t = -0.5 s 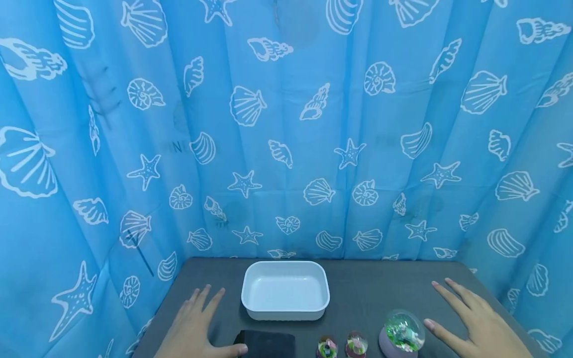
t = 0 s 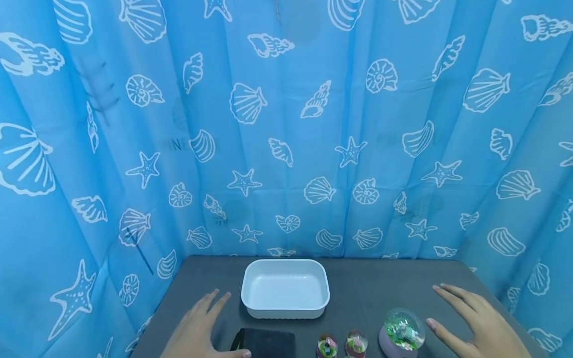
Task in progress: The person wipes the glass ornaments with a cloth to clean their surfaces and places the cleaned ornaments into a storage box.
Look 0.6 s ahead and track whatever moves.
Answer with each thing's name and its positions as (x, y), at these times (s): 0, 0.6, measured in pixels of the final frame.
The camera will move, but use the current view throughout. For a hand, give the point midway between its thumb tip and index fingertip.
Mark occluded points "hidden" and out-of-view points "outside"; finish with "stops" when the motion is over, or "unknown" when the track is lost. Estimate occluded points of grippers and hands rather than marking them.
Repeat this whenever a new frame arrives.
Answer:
left hand: (243, 317) (251, 330)
right hand: (434, 303) (430, 320)

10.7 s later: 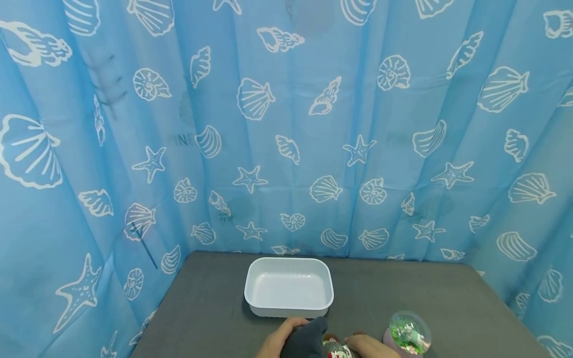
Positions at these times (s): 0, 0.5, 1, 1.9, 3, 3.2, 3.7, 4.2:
dark gray cloth: (304, 341) (304, 336) (298, 330) (290, 299) (287, 306) (287, 306) (277, 299) (278, 302)
small Santa snow globe with white base: (338, 351) (334, 349) (330, 347) (321, 309) (309, 312) (310, 310) (301, 305) (303, 307)
left hand: (316, 338) (316, 332) (310, 322) (306, 298) (311, 305) (312, 306) (302, 294) (304, 297)

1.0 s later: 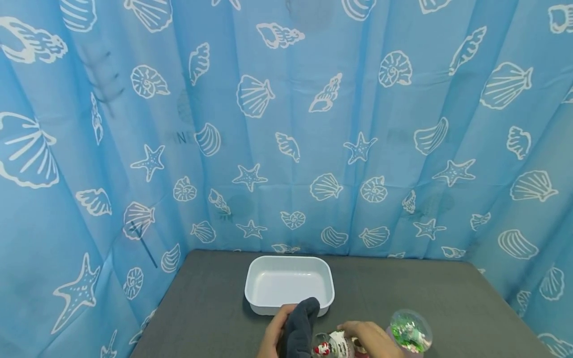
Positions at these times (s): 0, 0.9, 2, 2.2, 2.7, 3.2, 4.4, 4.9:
dark gray cloth: (299, 329) (290, 299) (287, 306) (288, 306) (277, 298) (278, 302) stops
small Santa snow globe with white base: (330, 346) (321, 309) (310, 312) (311, 310) (301, 304) (304, 307) stops
left hand: (310, 321) (307, 298) (312, 305) (313, 305) (302, 294) (305, 297) (304, 300) (307, 302)
right hand: (344, 337) (333, 312) (323, 311) (324, 309) (324, 303) (325, 308) stops

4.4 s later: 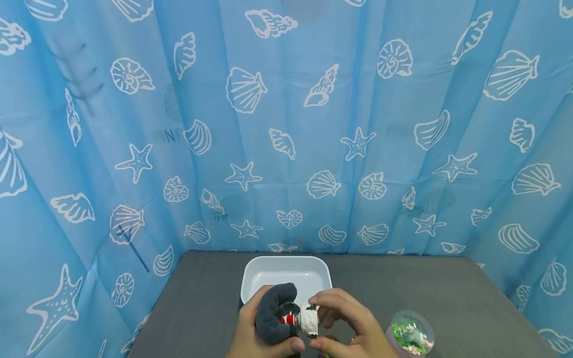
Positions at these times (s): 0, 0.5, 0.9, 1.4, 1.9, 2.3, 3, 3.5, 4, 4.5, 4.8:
dark gray cloth: (271, 313) (275, 315) (276, 316) (282, 324) (282, 324) (276, 319) (274, 317) (275, 320) (283, 325) (276, 318) (272, 316)
small Santa snow globe with white base: (298, 319) (302, 320) (302, 321) (306, 327) (306, 326) (302, 321) (302, 324) (303, 327) (308, 327) (304, 327) (302, 326)
left hand: (301, 309) (304, 310) (307, 315) (310, 324) (310, 324) (305, 318) (303, 316) (304, 319) (310, 324) (306, 317) (302, 313)

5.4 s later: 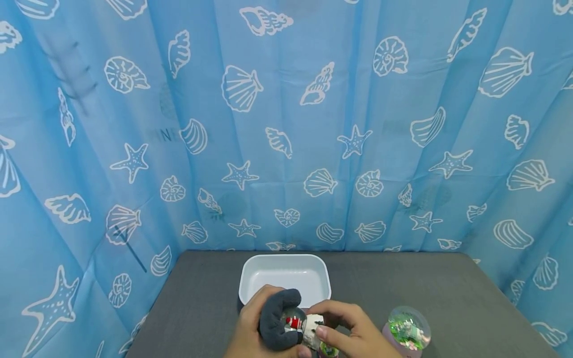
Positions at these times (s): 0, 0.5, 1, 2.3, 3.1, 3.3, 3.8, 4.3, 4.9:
small Santa snow globe with white base: (304, 326) (305, 323) (302, 323) (320, 312) (311, 324) (311, 323) (309, 320) (305, 321) (302, 323)
right hand: (319, 319) (324, 316) (323, 317) (326, 303) (318, 321) (319, 316) (323, 310) (324, 310) (320, 314)

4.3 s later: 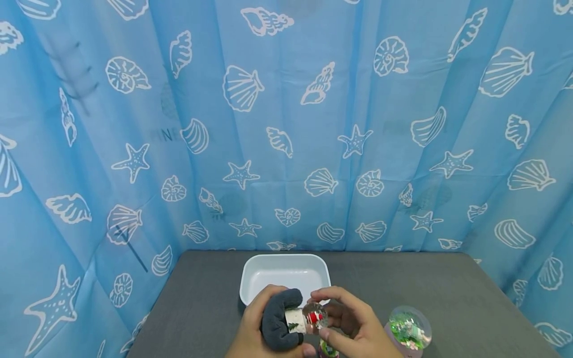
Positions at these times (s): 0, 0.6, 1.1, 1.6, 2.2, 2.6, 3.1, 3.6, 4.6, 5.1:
right hand: (326, 309) (321, 313) (318, 311) (316, 312) (319, 323) (319, 316) (318, 318) (317, 326) (320, 315) (321, 316)

